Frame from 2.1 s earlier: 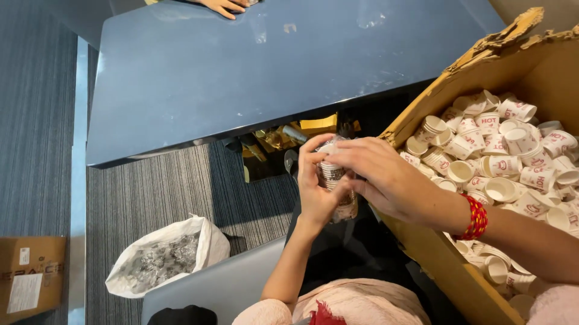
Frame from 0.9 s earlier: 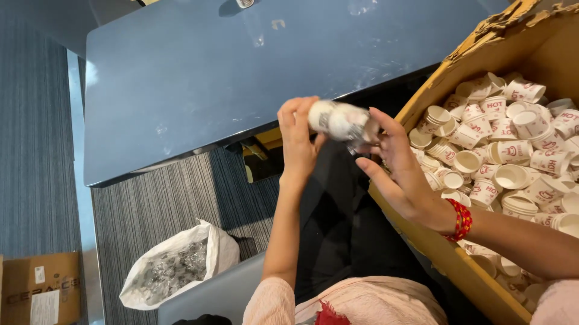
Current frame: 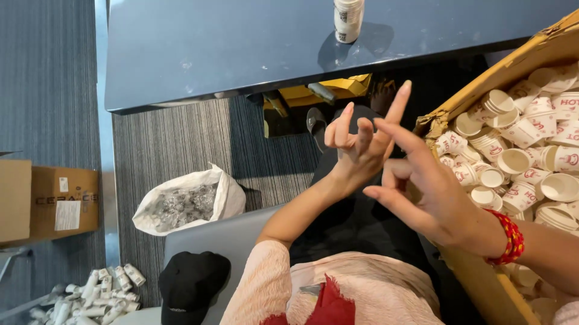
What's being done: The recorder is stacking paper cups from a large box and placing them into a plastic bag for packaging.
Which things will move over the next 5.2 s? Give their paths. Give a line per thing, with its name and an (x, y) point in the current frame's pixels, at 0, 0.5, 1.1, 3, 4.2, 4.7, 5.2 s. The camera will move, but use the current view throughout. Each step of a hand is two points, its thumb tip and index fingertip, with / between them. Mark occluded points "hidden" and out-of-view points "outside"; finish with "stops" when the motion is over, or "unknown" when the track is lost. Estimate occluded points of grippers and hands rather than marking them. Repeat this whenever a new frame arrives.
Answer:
unwrapped stack of paper cups: hidden hidden hidden outside outside outside (578, 147)
large cardboard box of cups: (516, 172) (516, 172) (516, 172) outside outside outside outside
left hand: (388, 109)/(402, 89) (404, 143)/(420, 122) (415, 126)/(436, 104) (452, 177)/(446, 166) (447, 171)/(441, 162) (444, 171)/(439, 162) (443, 170)/(436, 162)
right hand: (377, 191)/(385, 124) (361, 222)/(364, 160) (350, 222)/(352, 182) outside outside outside outside

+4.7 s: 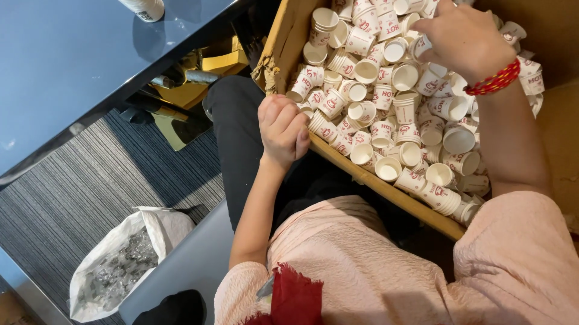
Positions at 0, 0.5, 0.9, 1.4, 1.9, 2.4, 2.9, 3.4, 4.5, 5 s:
unwrapped stack of paper cups: (422, 47) (413, 39) (368, 71) (370, 58) (391, 51) (393, 59) (369, 71) (325, 28) (335, 26) (356, 35)
large cardboard box of cups: (416, 104) (409, 104) (407, 107) (402, 105) stops
right hand: (427, 59)/(419, 28) (423, 48)/(423, 30) (381, 74)/(367, 60) (372, 72)/(373, 43) (401, 87)/(398, 59) (383, 73)/(395, 48) (361, 86)/(365, 65) (319, 40)/(330, 22) (337, 45)/(332, 20) (369, 49)/(364, 27)

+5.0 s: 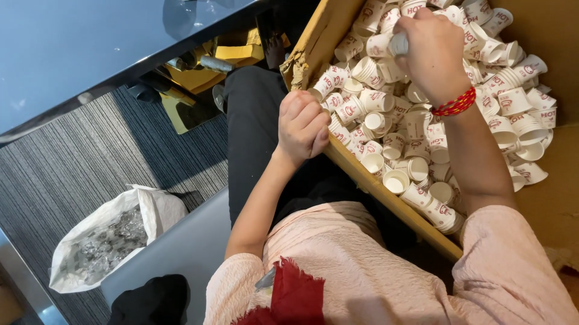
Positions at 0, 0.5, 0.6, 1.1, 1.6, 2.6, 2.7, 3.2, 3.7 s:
unwrapped stack of paper cups: (389, 44) (373, 48) (370, 52) (363, 67) (404, 88) (452, 62) (457, 62) (410, 69) (375, 65)
right hand: (399, 60)/(399, 37) (369, 62)/(373, 36) (365, 66)/(367, 41) (363, 82)/(359, 61) (408, 97)/(404, 74) (448, 79)/(448, 48) (453, 79)/(454, 49) (414, 85)/(415, 53) (376, 85)/(369, 62)

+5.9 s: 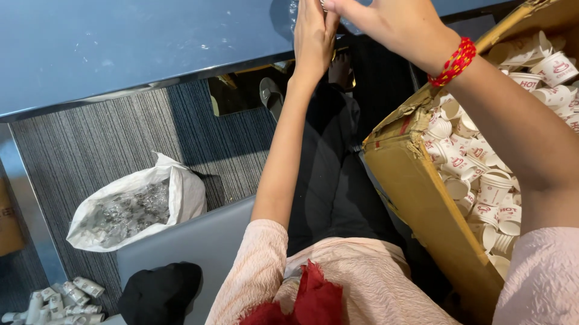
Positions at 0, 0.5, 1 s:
unwrapped stack of paper cups: (326, 5) (321, 4) (336, 24)
left hand: (337, 3)/outside outside (347, 112)/(336, 92)
right hand: (342, 13)/outside (364, 2)/outside unknown

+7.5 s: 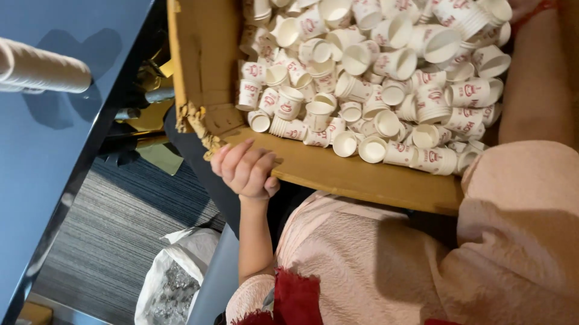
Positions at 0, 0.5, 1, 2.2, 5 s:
large cardboard box of cups: (362, 86) (355, 80) (347, 93) (345, 103) (357, 58)
left hand: (274, 176)/(274, 155) (266, 180)/(266, 158) (267, 182)/(267, 159) (273, 172)/(274, 150) (276, 118)/(184, 85)

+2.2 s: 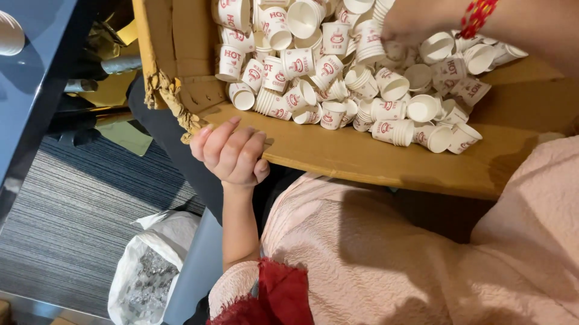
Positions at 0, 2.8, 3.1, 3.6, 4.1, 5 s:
large cardboard box of cups: (339, 77) (351, 24) stops
clear printed plastic sleeve: hidden outside (226, 2) outside outside (60, 112)
few nested paper cups: hidden (269, 44) (325, 91) hidden hidden hidden
left hand: (264, 158)/(263, 133) (264, 97)/(152, 60) (306, 127)/outside (318, 84)/(211, 3) (208, 120)/(158, 98) (88, 178)/(104, 175)
right hand: (390, 47)/(394, 49) outside outside outside outside (136, 145)/(103, 147)

